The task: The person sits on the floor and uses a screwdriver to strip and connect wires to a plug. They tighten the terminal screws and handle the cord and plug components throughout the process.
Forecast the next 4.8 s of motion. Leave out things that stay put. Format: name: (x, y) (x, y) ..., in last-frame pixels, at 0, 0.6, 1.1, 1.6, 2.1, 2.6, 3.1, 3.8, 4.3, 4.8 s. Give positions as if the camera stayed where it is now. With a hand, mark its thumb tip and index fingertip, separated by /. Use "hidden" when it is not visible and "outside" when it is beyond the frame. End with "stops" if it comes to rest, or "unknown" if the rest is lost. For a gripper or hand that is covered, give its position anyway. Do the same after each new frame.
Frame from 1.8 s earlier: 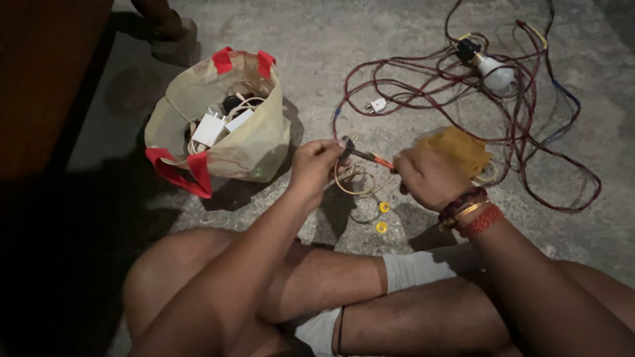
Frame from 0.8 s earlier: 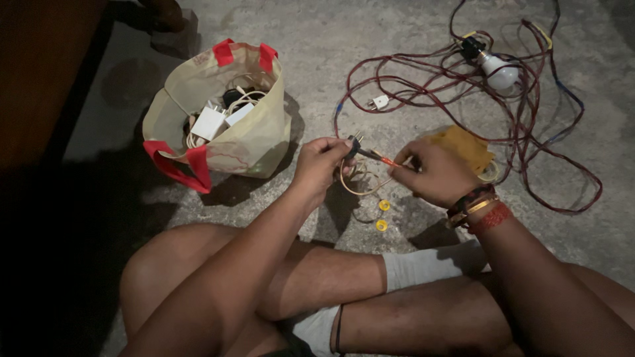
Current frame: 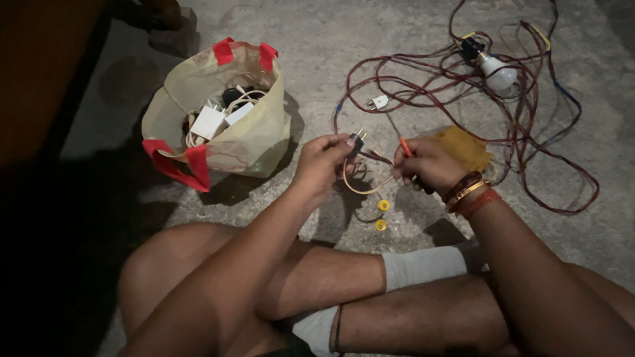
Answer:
orange and black screwdriver: (408, 152) (389, 151) (389, 145) (393, 150) (392, 148) (395, 160) (391, 162) (394, 163) (392, 161) (396, 165)
black plug half with hole: (355, 145) (369, 164) (371, 159) (379, 157) (385, 157) (351, 141) stops
cream cord: (363, 178) (376, 190) (376, 188) (372, 189) (376, 191) (361, 173) stops
left hand: (349, 142)/(352, 140) (367, 160)/(370, 153) (369, 162)/(370, 156) (378, 164)/(375, 158) (380, 168)/(375, 161) (343, 135)/(348, 138) (343, 136)/(346, 137) (345, 134)/(346, 138) (347, 138)/(349, 138) (347, 138)/(350, 138)
right hand: (397, 166)/(395, 166) (373, 177)/(373, 154) (374, 164)/(378, 155) (380, 164)/(376, 163) (383, 163)/(381, 162) (402, 171)/(398, 175) (399, 169)/(389, 172) (395, 172)/(391, 166) (397, 163)/(393, 168) (393, 181)/(403, 168)

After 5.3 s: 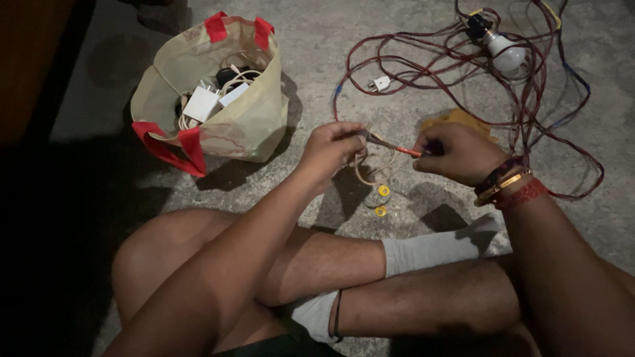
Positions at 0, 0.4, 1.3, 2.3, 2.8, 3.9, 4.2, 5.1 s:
orange and black screwdriver: (412, 153) (416, 155) (389, 138) (385, 147) (387, 161) (391, 164) (392, 163) (396, 140)
black plug half with hole: (359, 142) (368, 146) (373, 153) (379, 160) (373, 180) (370, 186) (374, 200) (374, 200)
cream cord: (371, 167) (379, 170) (384, 178) (384, 179) (361, 149) (359, 151) (362, 154) (396, 182)
left hand: (361, 140)/(364, 128) (367, 148)/(371, 135) (371, 148)/(370, 138) (374, 159)/(376, 150) (367, 180)/(376, 171) (365, 189)/(369, 180) (366, 184)/(368, 174) (385, 161)/(395, 158)
right hand: (416, 166)/(420, 158) (427, 155)/(427, 161) (380, 163)/(386, 135) (382, 176)/(386, 154) (392, 190)/(392, 170) (399, 192)/(396, 173) (400, 191)/(395, 172) (401, 162)/(400, 143)

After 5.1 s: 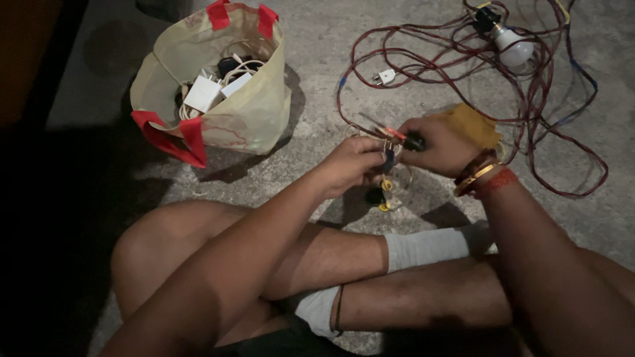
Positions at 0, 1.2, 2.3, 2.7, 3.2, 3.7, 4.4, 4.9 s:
orange and black screwdriver: (398, 136) (401, 132) (377, 132) (399, 146) (399, 168) (425, 157) (399, 201) (399, 201)
black plug half: (389, 158) (388, 156) (377, 158) (356, 143) (333, 134) (339, 128) (368, 127) (368, 137)
cream cord: (397, 178) (396, 175) (381, 174) (370, 159) (358, 153) (362, 149) (375, 148) (391, 149)
left hand: (386, 157)/(396, 154) (380, 155)/(388, 142) (375, 154)/(380, 149) (344, 142)/(348, 125) (329, 133)/(334, 126) (346, 136)/(344, 123) (367, 128)/(377, 117) (359, 129)/(374, 130)
right hand: (402, 158)/(402, 139) (393, 145)/(398, 146) (385, 147)/(393, 138) (405, 158)/(412, 155) (403, 183)/(405, 186) (432, 171)/(438, 172) (378, 172)/(382, 165) (407, 165)/(411, 163)

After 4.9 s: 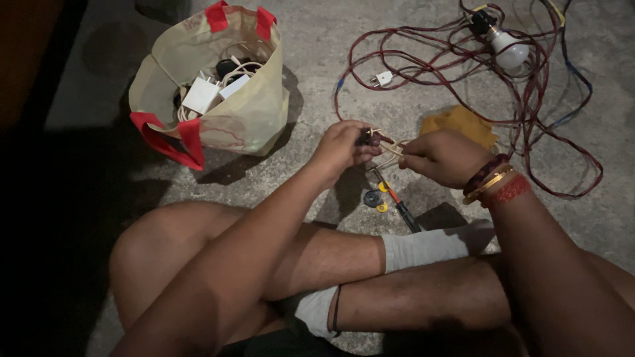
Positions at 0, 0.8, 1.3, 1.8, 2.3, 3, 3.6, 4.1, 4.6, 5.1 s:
black plug half with hole: (372, 198) (372, 198) (372, 198) (372, 198) (372, 198) (372, 198) (372, 198) (369, 195) (419, 170) (429, 157)
black plug half: (365, 137) (380, 147) (347, 142) (338, 192) (340, 197) stops
cream cord: (388, 149) (391, 158) (374, 152) (367, 152) (366, 152) (373, 151) (346, 144) (345, 141) (357, 139) (373, 177)
left hand: (356, 129)/(371, 130) (377, 146)/(385, 136) (348, 147)/(352, 139) (335, 183)/(341, 185) (338, 142)/(334, 141) (382, 126)/(386, 118) (291, 65)/(293, 54) (270, 53)/(273, 41) (340, 81)/(340, 67) (394, 151)/(403, 138)
right hand: (404, 165)/(407, 162) (397, 152)/(397, 152) (413, 141)/(413, 137) (419, 136)/(418, 132) (418, 131)/(415, 134) (396, 127)/(392, 121) (387, 174)/(385, 169) (374, 203)/(374, 188) (446, 173)/(409, 163) (459, 159)/(421, 148)

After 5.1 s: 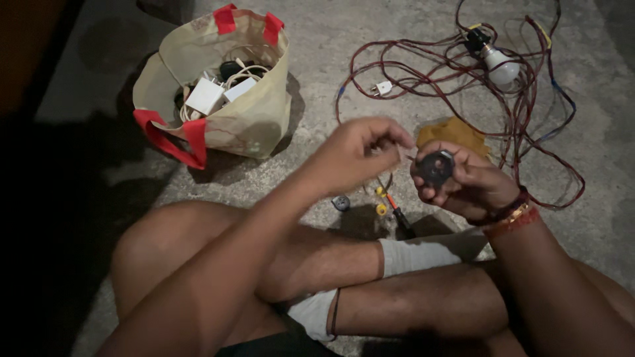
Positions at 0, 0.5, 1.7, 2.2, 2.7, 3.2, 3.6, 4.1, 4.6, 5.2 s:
orange and black screwdriver: (395, 208) (395, 208) (395, 208) (396, 218) (396, 224) (494, 125) (465, 139) (455, 145) (449, 146) (418, 169)
black plug half with hole: (436, 169) (401, 166) (396, 148) (387, 150) (387, 149) (382, 147) (379, 145) (378, 147) (377, 150) (376, 163)
cream cord: (377, 184) (376, 198) (384, 190) (386, 191) (386, 189) (384, 186) (382, 181) (381, 182) (381, 182) (376, 193)
left hand: (399, 161)/(408, 149) (393, 175)/(396, 166) (386, 144)/(395, 151) (375, 129)/(401, 151) (374, 129)/(402, 151) (368, 126)/(387, 149) (365, 126)/(378, 147) (366, 126)/(378, 149) (368, 129)/(380, 150) (373, 142)/(375, 167)
right hand: (461, 171)/(424, 159) (418, 166)/(405, 170) (412, 149)/(413, 145) (388, 213)/(385, 209) (379, 196)/(389, 196) (503, 119)/(487, 111) (449, 146)/(439, 138) (431, 151)/(421, 147) (422, 148)/(415, 147) (395, 176)/(397, 167)

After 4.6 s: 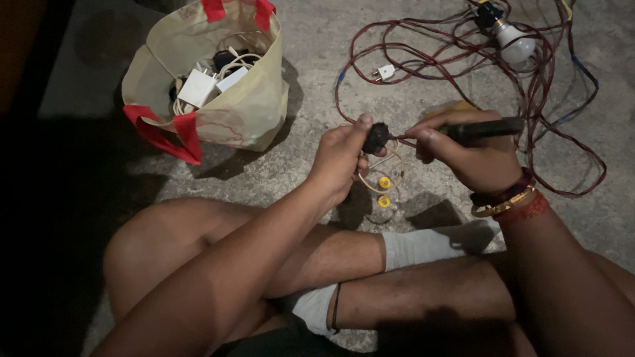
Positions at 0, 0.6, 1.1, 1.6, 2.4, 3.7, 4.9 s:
orange and black screwdriver: (451, 132) (419, 158) (423, 150) (449, 126) (409, 141) (481, 104) (464, 122)
black plug half with hole: (375, 138) (375, 152) (380, 160) (387, 171) (394, 171) (397, 142) (387, 131)
cream cord: (381, 172) (376, 184) (373, 188) (375, 193) (382, 188) (381, 182) (378, 171)
left hand: (365, 116)/(379, 138) (372, 130)/(375, 156) (378, 145)/(379, 161) (386, 158)/(380, 172) (397, 156)/(394, 155) (386, 140)/(390, 148) (378, 131)/(377, 132)
right hand: (422, 135)/(414, 134) (393, 166)/(395, 156) (396, 159)/(398, 156) (426, 131)/(434, 143) (408, 164)/(411, 170) (490, 92)/(463, 110) (431, 129)/(427, 122)

